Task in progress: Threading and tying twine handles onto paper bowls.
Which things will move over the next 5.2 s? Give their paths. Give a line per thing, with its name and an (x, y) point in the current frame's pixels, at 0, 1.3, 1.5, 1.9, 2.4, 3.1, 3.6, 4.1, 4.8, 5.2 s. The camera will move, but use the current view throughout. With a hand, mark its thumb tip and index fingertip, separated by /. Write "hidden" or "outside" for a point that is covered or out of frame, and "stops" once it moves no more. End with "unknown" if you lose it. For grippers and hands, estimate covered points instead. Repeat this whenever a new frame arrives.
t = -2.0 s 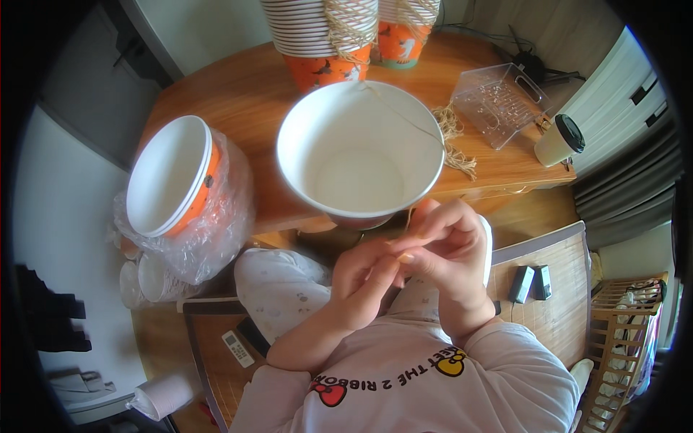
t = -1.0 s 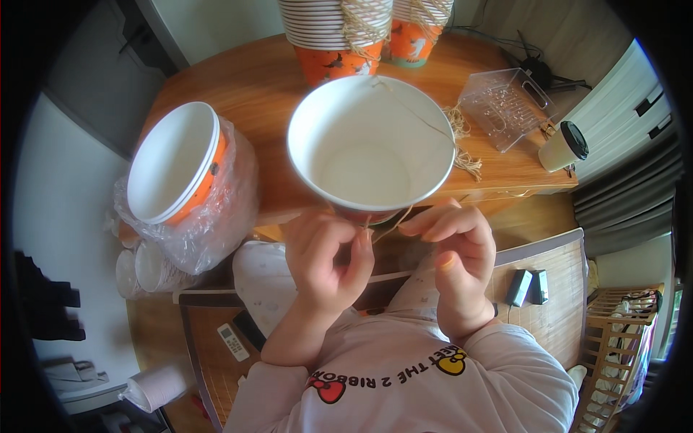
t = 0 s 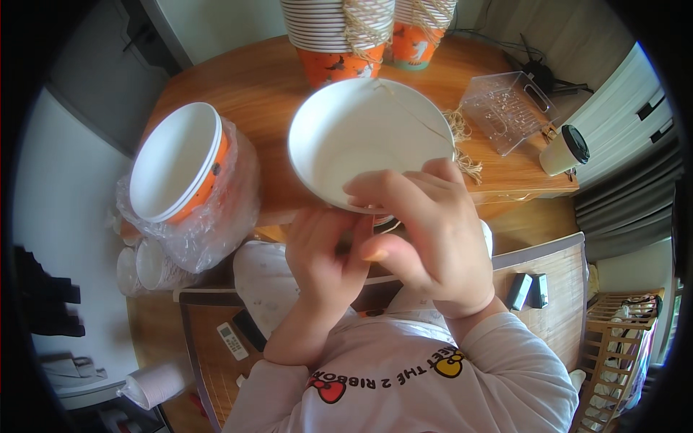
piece of twine: (450, 144) (449, 144) (450, 144) (448, 167) (449, 164) (450, 160) (449, 158) (444, 159) (441, 159) (442, 164)
left hand: (371, 219)/(360, 221) (358, 225)/(358, 214) (356, 226)/(351, 219) (360, 228)/(358, 219) (361, 229)/(360, 216) (368, 233)/(369, 209) (354, 218)/(351, 213) (354, 215)/(346, 211) (352, 221)/(349, 219) (352, 220)/(346, 214)
right hand: (357, 267)/(366, 197) (377, 243)/(388, 227) (387, 243)/(398, 225) (387, 259)/(397, 247) (386, 235)/(415, 219) (381, 244)/(390, 224) (376, 226)/(384, 211) (369, 218)/(379, 199) (368, 221)/(372, 199) (370, 225)/(368, 209)

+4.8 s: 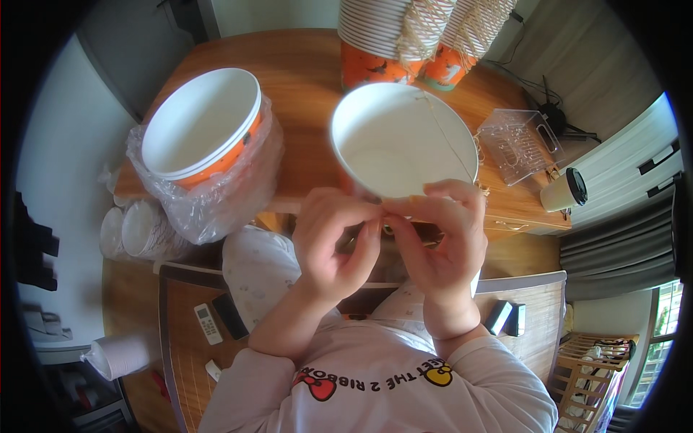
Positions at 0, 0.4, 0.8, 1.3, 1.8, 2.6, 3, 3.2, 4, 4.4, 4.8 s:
orange paper bowl with white inside: (403, 147) (403, 147) (403, 147) (403, 147) (402, 150) (397, 153) (395, 151) (397, 151) (401, 150) (401, 150) (386, 222)
piece of twine: (470, 175) (471, 180) (472, 182) (471, 180) (472, 185) (471, 179) (469, 177) (468, 184) (456, 197) (447, 204) (456, 222)
left hand: (374, 218)/(374, 215) (376, 217)/(373, 209) (379, 218)/(375, 213) (382, 215)/(378, 214) (387, 219)/(387, 211) (391, 233)/(391, 223) (391, 229)/(390, 222) (387, 221)/(387, 219) (379, 225)/(379, 216) (373, 209)/(345, 163) (335, 297)/(329, 295)
right hand: (389, 220)/(404, 199) (392, 224)/(398, 208) (396, 222)/(399, 203) (401, 222)/(403, 203) (401, 229)/(417, 217) (401, 235)/(438, 223) (394, 236)/(426, 225) (395, 238)/(415, 225) (409, 260)/(420, 246) (416, 261)/(427, 249) (458, 240)/(448, 181)

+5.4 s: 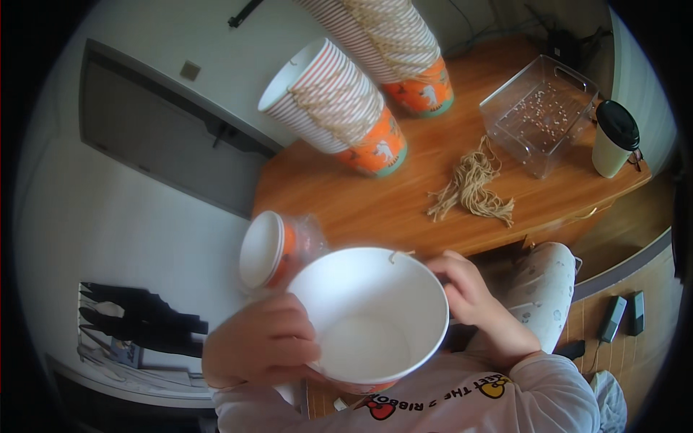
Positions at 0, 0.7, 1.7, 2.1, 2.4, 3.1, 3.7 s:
orange paper bowl with white inside: (366, 320) (277, 8) (276, 21) (271, 49) (276, 58) (294, 66) (300, 67)
piece of twine: (439, 273) (310, 25) (296, 44) (288, 73) (290, 81) (312, 86) (321, 85)
left hand: (313, 373)/(311, 361) (242, 32)/(248, 22) (250, 41)/(251, 38) (252, 77)/(249, 73) (251, 86)/(249, 82) (265, 93)/(265, 85) (275, 100)/(279, 91)
right hand: (426, 299)/(417, 272) (438, 275)/(438, 247) (427, 276)/(425, 254) stops

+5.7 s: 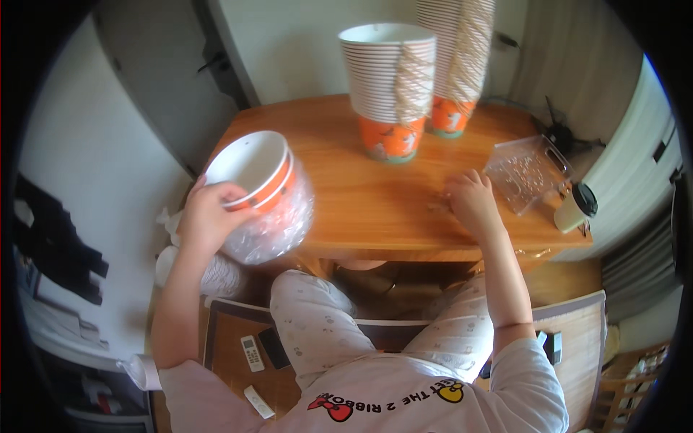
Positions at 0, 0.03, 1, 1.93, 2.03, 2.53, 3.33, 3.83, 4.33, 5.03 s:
orange paper bowl with white inside: (251, 173) (250, 175) (247, 164) (388, 183) (395, 188) (397, 188) (401, 190) (402, 191) (401, 188) (390, 186)
piece of twine: hidden hidden (486, 135) (557, 94) (564, 150) (420, 273) (410, 256) (415, 259) (465, 257) hidden
left hand: (248, 214)/(236, 207) (251, 213)/(239, 204) (223, 166)/(228, 155) (395, 214)/(405, 200) (396, 219)/(404, 206) (409, 239)/(403, 218) (426, 239)/(361, 193) (426, 229)/(368, 186) (420, 230)/(357, 182) (410, 298)/(425, 283)
right hand: (451, 196)/(448, 194) (452, 196)/(450, 194) (498, 88)/(498, 86) outside (528, 87)/(506, 61) (432, 239)/(421, 220) (426, 238)/(416, 224) (430, 225)/(428, 220) (500, 165)/(502, 158) (469, 250)/(469, 221)

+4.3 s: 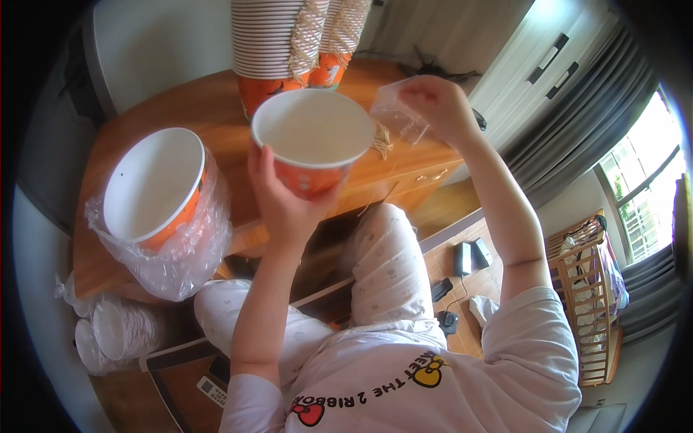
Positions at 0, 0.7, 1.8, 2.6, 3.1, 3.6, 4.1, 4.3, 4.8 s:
orange paper bowl with white inside: (313, 141) (300, 141) (300, 141) (300, 141) (300, 141) (300, 141) (300, 141) (299, 138) (300, 132)
piece of twine: (388, 195) hidden (289, 238) (341, 239) (351, 222) (345, 208) stops
left hand: (339, 181)/(267, 145) (362, 249)/(368, 229) (294, 255)/(304, 267) (352, 251)/(348, 249) (333, 223)/(333, 230) (306, 201)/(307, 209) (310, 190)/(309, 196) (314, 188)/(311, 191) (321, 184)/(312, 184)
right hand: (403, 102)/(402, 97) (400, 183)/(393, 156) (323, 307)/(324, 292) (356, 243)/(373, 210) (376, 225)/(381, 179) (372, 217)/(383, 192) (356, 188)/(351, 160) (334, 178)/(320, 153) (332, 172)/(312, 150)

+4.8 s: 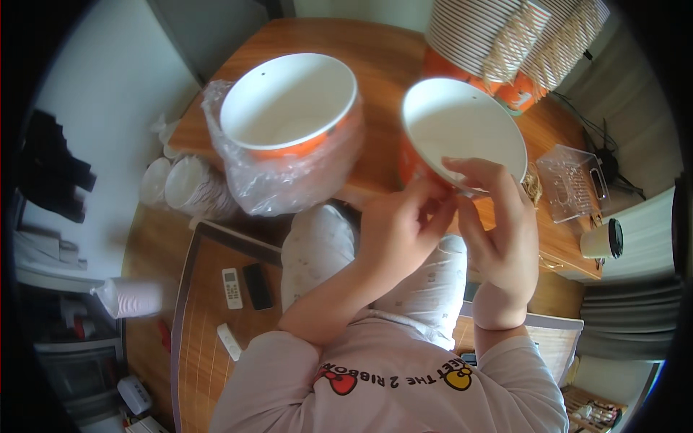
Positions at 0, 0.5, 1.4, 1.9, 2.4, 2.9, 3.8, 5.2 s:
piece of twine: (449, 240) (447, 243) (446, 205) (444, 207) (437, 230) (432, 241) (440, 226) (427, 209)
left hand: (449, 202)/(441, 197) (444, 201)/(438, 197) (447, 212)/(455, 210) (447, 218)/(454, 211) (437, 211)/(447, 204) (435, 219)/(440, 208) (438, 225)/(441, 219) (413, 208)/(412, 200)
right hand: (466, 201)/(460, 168) (470, 198)/(455, 168) (444, 248)/(457, 231) (428, 243)/(449, 220) (427, 249)/(425, 243) (414, 268)/(416, 264) (438, 239)/(469, 237) (421, 210)/(462, 209)

